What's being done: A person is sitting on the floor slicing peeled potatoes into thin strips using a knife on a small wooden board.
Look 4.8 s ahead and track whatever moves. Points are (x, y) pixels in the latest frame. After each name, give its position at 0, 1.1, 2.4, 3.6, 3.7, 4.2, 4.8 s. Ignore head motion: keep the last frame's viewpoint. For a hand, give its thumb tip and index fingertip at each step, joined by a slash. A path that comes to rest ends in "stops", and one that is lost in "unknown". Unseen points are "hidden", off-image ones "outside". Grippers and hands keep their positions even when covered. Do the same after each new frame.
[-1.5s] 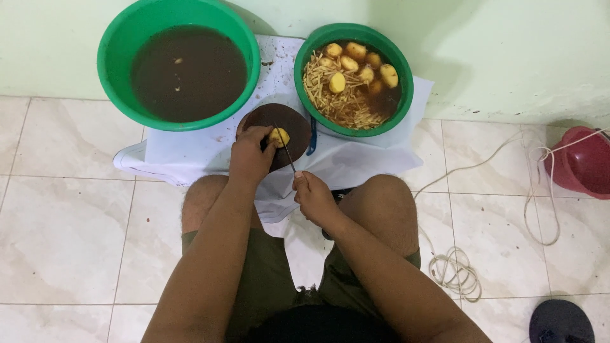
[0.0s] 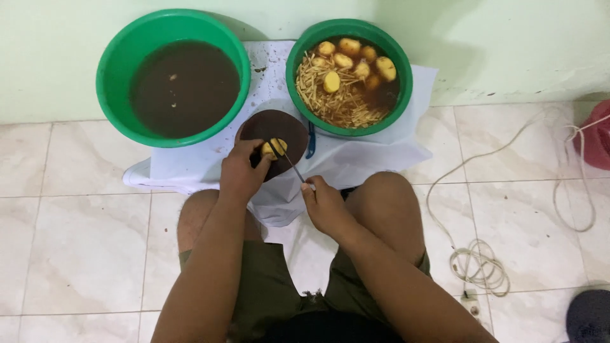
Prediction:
right hand: (307, 181)/(307, 184) (303, 185)/(293, 164) (298, 175)/(290, 157) (299, 186)/(289, 164) (299, 189)/(290, 168) (293, 180)/(285, 159) (300, 180)/(292, 168)

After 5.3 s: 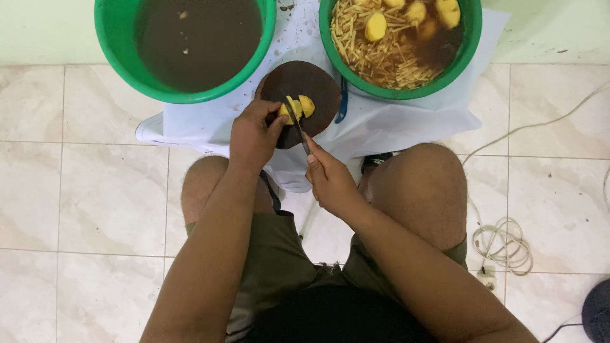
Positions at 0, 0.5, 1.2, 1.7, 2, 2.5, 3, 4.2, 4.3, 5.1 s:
left hand: (286, 116)/(278, 106) (284, 117)/(279, 108) (282, 117)/(278, 107) (283, 121)/(284, 97) (286, 121)/(293, 109) (276, 123)/(273, 106) (280, 122)/(275, 109) (280, 119)/(275, 107) (281, 119)/(275, 106) (275, 124)/(270, 106)
right hand: (315, 158)/(304, 136) (312, 159)/(301, 138) (302, 147)/(298, 126) (311, 157)/(303, 140) (306, 156)/(301, 134) (313, 148)/(303, 128) (309, 160)/(300, 137) (309, 165)/(300, 149) (310, 158)/(302, 144) (310, 157)/(299, 136)

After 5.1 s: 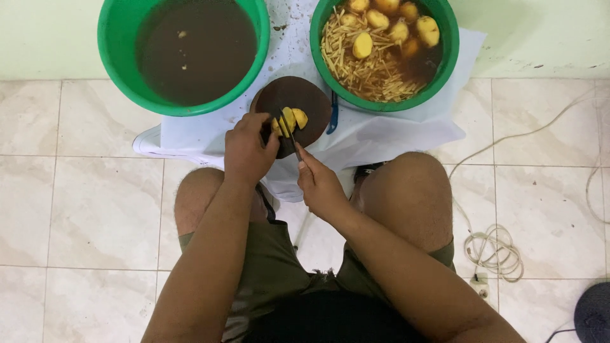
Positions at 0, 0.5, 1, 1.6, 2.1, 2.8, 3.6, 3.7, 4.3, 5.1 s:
right hand: (307, 164)/(296, 144) (301, 167)/(293, 147) (297, 158)/(290, 141) (305, 167)/(295, 149) (301, 167)/(292, 149) (299, 169)/(291, 151) (303, 173)/(294, 159) (304, 172)/(295, 156) (299, 172)/(292, 154) (293, 166)/(287, 148)

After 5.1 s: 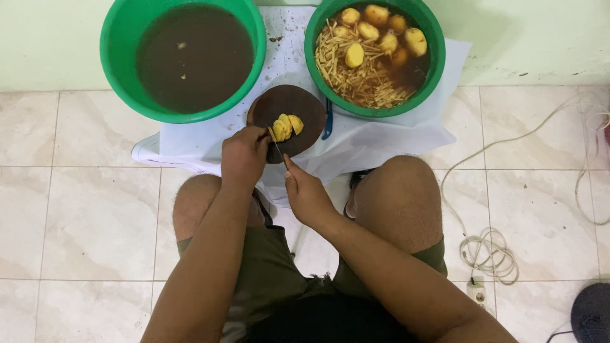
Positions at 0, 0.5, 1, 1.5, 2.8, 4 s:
kitchen knife with dark blade: (283, 157) (283, 155) (286, 155) (284, 155) (287, 156) (326, 114)
peeled potato half: (296, 125) (296, 125) (296, 125) (296, 125) (296, 125) (271, 79)
left hand: (266, 138)/(264, 137) (267, 140)/(264, 134) (267, 140)/(264, 135) (268, 141)/(265, 139) (267, 138)/(265, 140) (278, 87)/(268, 70)
right hand: (291, 173)/(285, 156) (291, 168)/(286, 152) (300, 178)/(290, 156) (298, 179)/(286, 156) (297, 176)/(291, 155) (333, 135)/(332, 121)

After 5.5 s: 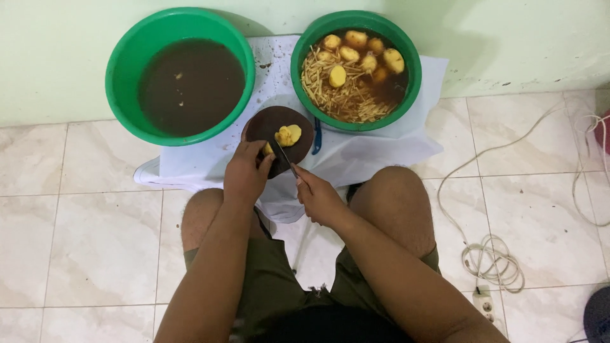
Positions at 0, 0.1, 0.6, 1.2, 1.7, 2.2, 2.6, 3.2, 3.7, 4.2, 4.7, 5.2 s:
right hand: (302, 179)/(294, 167) (305, 179)/(295, 164) (301, 193)/(288, 166) (296, 191)/(286, 164) (291, 181)/(282, 156) (300, 184)/(290, 162) (295, 190)/(287, 167) (292, 187)/(284, 163) (288, 181)/(282, 158) (299, 188)/(291, 168) (294, 192)/(286, 170) (292, 191)/(284, 168)

